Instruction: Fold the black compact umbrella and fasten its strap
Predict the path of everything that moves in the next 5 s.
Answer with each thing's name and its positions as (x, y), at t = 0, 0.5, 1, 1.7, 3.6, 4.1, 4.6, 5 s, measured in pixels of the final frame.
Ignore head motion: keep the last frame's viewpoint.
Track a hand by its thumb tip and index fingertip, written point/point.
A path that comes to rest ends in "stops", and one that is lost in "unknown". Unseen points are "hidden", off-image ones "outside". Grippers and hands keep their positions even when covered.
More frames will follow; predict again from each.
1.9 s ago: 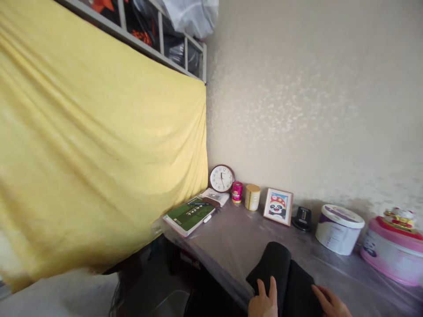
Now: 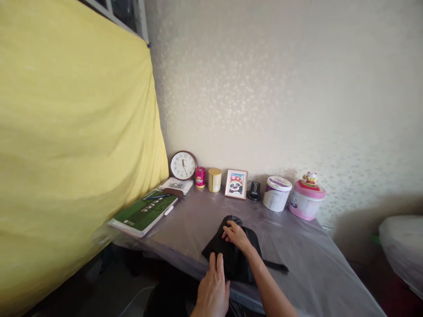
black compact umbrella: (230, 249) (231, 249) (230, 247) (230, 245) (257, 241) (245, 250) (243, 249) (249, 256)
left hand: (222, 282)/(221, 255) (220, 280)/(233, 251) (219, 281)/(225, 249) (216, 277)/(221, 252) (230, 288)/(227, 237) (227, 278)/(225, 248) (230, 282)/(226, 247) (229, 284)/(222, 248)
right hand: (225, 227)/(224, 223) (225, 236)/(219, 234) (229, 235)/(224, 230) (227, 232)/(221, 231) unknown

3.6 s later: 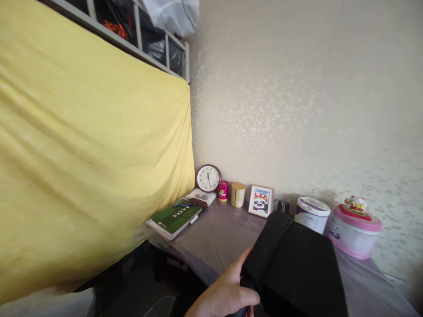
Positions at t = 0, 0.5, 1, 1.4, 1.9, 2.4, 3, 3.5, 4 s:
black compact umbrella: (284, 262) (271, 273) (269, 274) (276, 284) (274, 285) (269, 284) (265, 276) (267, 276) (268, 275)
left hand: (255, 304)/(251, 253) (250, 299)/(249, 268) (254, 307)/(249, 267) (253, 310)/(245, 268) (254, 312)/(246, 270) (252, 312)/(246, 277) outside/(261, 281) (248, 302)/(260, 278) (249, 303)/(260, 279)

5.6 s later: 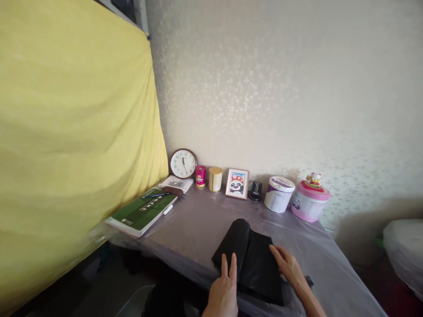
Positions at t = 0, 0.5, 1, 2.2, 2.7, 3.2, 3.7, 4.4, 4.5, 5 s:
left hand: (223, 296)/(234, 255) (222, 301)/(230, 255) (223, 298)/(229, 263) (224, 293)/(235, 263) (222, 296)/(233, 256) (221, 289)/(230, 255) (221, 293)/(230, 254) (222, 293)/(229, 255) (222, 292)/(228, 255) (223, 291)/(228, 262)
right hand: (272, 246)/(270, 249) (256, 237)/(254, 233) unknown

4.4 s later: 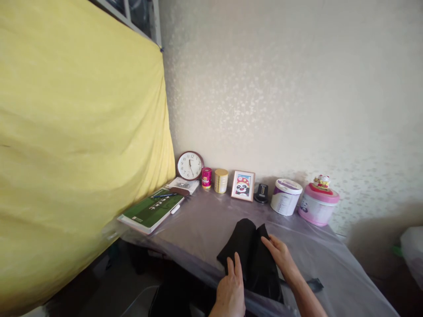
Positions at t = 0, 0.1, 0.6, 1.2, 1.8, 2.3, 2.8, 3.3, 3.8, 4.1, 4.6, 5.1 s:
black compact umbrella: (249, 255) (248, 255) (244, 254) (243, 255) (243, 252) (245, 254) (243, 254) (247, 255) (247, 254) (246, 255) (242, 254) (241, 252)
left hand: (230, 291)/(236, 254) (231, 290)/(236, 254) (231, 290)/(236, 261) (237, 295)/(240, 262) (230, 289)/(241, 257) (231, 292)/(236, 257) (233, 289)/(236, 255) (236, 285)/(233, 255) (236, 286)/(234, 255) (235, 288)/(234, 256) (235, 290)/(233, 258) (233, 294)/(243, 261)
right hand: (262, 238)/(258, 240) (256, 232)/(251, 232) (239, 230)/(239, 227) (235, 233)/(232, 232) (238, 240)/(232, 239) (245, 217)/(241, 221) (251, 228)/(248, 224) (280, 250)/(277, 249) (267, 249)/(269, 244) (253, 235)/(253, 229) (237, 233)/(240, 225) (231, 237)/(228, 234)

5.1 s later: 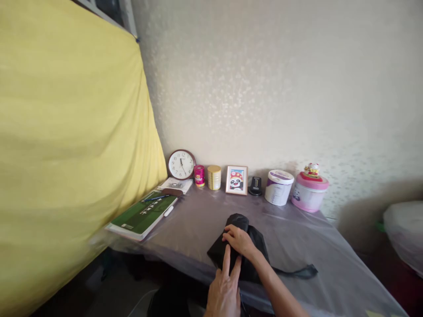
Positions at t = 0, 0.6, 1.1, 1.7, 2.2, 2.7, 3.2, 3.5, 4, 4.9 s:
left hand: (231, 291)/(240, 256) (228, 285)/(236, 252) (229, 285)/(234, 250) (231, 281)/(233, 250) (232, 282)/(232, 250) (230, 280)/(229, 249) (230, 282)/(226, 245) (228, 282)/(238, 251) (227, 279)/(225, 253) (227, 278)/(224, 251)
right hand: (227, 234)/(223, 231) (231, 242)/(224, 242) (234, 216)/(230, 220) (264, 231)/(261, 237) (252, 231)/(251, 228) (238, 219)/(238, 215) (227, 223)/(231, 216) (226, 226)/(229, 216) (231, 242)/(224, 238) (259, 226)/(256, 225)

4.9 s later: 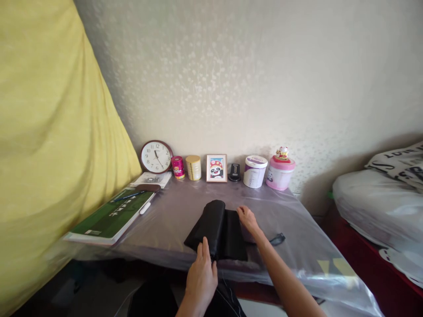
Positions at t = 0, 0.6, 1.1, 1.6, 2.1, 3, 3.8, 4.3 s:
right hand: (238, 208)/(236, 208) (228, 214)/(228, 213) (216, 206)/(216, 203) (208, 211)/(209, 205) (206, 226)/(201, 225) (225, 199)/(223, 199) (224, 215)/(223, 212) (219, 209)/(216, 209)

